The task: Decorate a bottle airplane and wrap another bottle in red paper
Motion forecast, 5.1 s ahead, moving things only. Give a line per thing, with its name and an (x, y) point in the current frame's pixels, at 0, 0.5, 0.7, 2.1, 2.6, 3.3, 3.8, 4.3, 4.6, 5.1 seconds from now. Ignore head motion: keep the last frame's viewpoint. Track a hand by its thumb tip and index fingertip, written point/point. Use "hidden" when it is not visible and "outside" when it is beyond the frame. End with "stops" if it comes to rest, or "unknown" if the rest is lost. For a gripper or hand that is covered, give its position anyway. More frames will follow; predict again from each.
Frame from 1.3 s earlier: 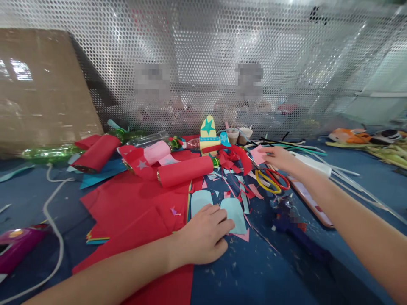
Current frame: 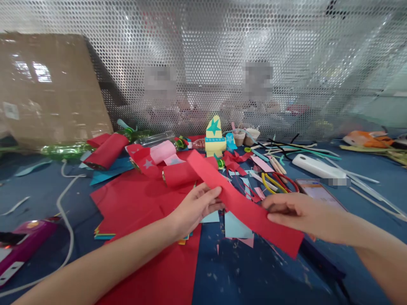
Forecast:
red paper strip: (242, 206) (247, 208) (240, 190) (223, 170) (215, 159) (204, 171) (213, 208) (211, 206) (209, 215) (214, 225)
red and yellow scissors: (275, 180) (275, 180) (275, 180) (294, 183) (303, 220) (259, 176) stops
left hand: (225, 187)/(228, 188) (222, 186)/(223, 188) (219, 184)/(217, 183) (204, 172)/(203, 173) (196, 165)/(194, 165) (198, 169)/(195, 171) (211, 181)/(208, 183) (233, 206)/(236, 202) (227, 204)/(235, 203) (226, 195)/(240, 203)
right hand: (266, 219)/(261, 218) (261, 217)/(262, 220) (265, 192)/(264, 194) (283, 190)/(290, 197) (310, 214)/(288, 226) (252, 173)/(252, 168) (254, 209)/(231, 211) (234, 197)/(241, 211) (237, 202)/(243, 212) (238, 205)/(243, 203)

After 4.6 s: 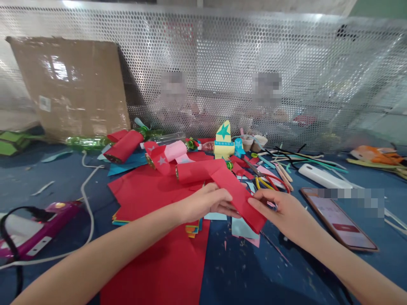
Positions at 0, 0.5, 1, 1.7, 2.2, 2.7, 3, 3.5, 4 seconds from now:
red paper strip: (238, 197) (241, 203) (247, 204) (254, 198) (249, 189) (253, 193) (254, 207) stops
left hand: (241, 198)/(247, 198) (241, 190)/(251, 200) (239, 186)/(245, 194) (238, 184)/(242, 191) (231, 185)/(228, 195) (236, 192)/(236, 194) (246, 206)/(245, 203) (244, 208)/(243, 215) (248, 210)/(248, 212)
right hand: (249, 199)/(252, 210) (249, 202)/(253, 202) (253, 204)/(262, 214) (268, 201)/(270, 208) (272, 191)/(269, 186) (279, 185)/(274, 187) (278, 191)/(271, 191) (274, 191)/(272, 198) (273, 192)/(271, 200)

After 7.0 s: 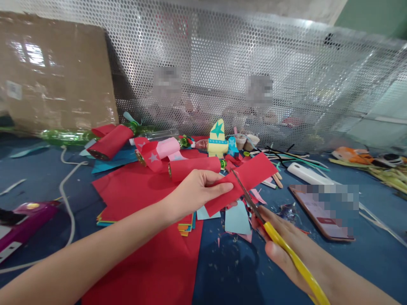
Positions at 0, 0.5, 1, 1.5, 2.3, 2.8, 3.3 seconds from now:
red paper strip: (238, 182) (237, 182) (237, 183) (223, 192) (226, 182) (243, 170) (241, 180)
red and yellow scissors: (267, 225) (267, 225) (268, 224) (264, 220) (295, 183) stops
left hand: (234, 186)/(235, 196) (236, 186)/(237, 194) (235, 187)/(234, 198) (234, 187)/(234, 197) (221, 183)/(233, 173) (253, 163)/(250, 157) (229, 193)/(250, 186)

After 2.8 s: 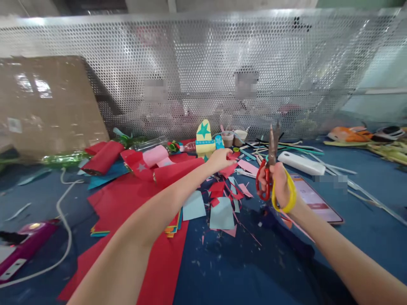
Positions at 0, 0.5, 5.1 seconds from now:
red paper strip: (228, 168) (223, 178) (207, 180)
left hand: (236, 160)/(234, 154) (211, 193)/(232, 183) (209, 187)/(227, 162)

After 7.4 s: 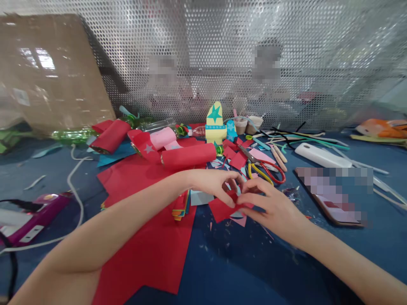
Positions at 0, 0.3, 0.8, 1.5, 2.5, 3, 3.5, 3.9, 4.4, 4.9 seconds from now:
red paper strip: (222, 209) (227, 211) (228, 219) (228, 215) (229, 222) stops
left hand: (235, 207)/(245, 191) (231, 222)/(229, 208) (225, 227)/(225, 231) (223, 224)/(227, 229) (225, 226)/(225, 235) (223, 231)/(222, 238) (222, 233)/(222, 237) (221, 232)/(221, 237) (222, 231)/(218, 238) (222, 227)/(219, 232)
right hand: (242, 204)/(237, 205) (241, 217)/(239, 222) (238, 225)/(235, 230) (239, 222)/(232, 229) (235, 224)/(232, 234) (242, 224)/(235, 239) (244, 226)/(235, 239) (247, 228)/(236, 239) (245, 229)/(237, 238) (241, 229)/(241, 239)

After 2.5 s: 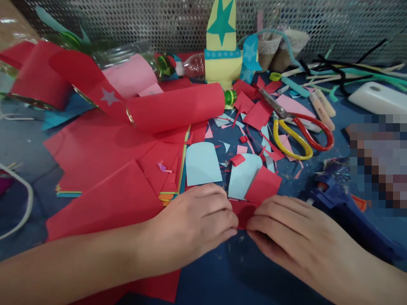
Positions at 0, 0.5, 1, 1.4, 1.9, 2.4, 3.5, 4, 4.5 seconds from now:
left hand: (240, 224)/(237, 231) (236, 227)/(232, 232) (234, 233)/(233, 233) (232, 232)/(232, 233) (234, 226)/(226, 232) (233, 219)/(228, 228) (239, 229)/(238, 238) (240, 226)/(237, 233) (239, 221)/(232, 226)
right hand: (258, 223)/(248, 228) (277, 235)/(255, 241) (279, 238)/(253, 238) (286, 242)/(255, 237) (276, 235)/(255, 233) (263, 223)/(261, 233) (257, 221)/(257, 231) (270, 222)/(256, 230) (280, 225)/(261, 233)

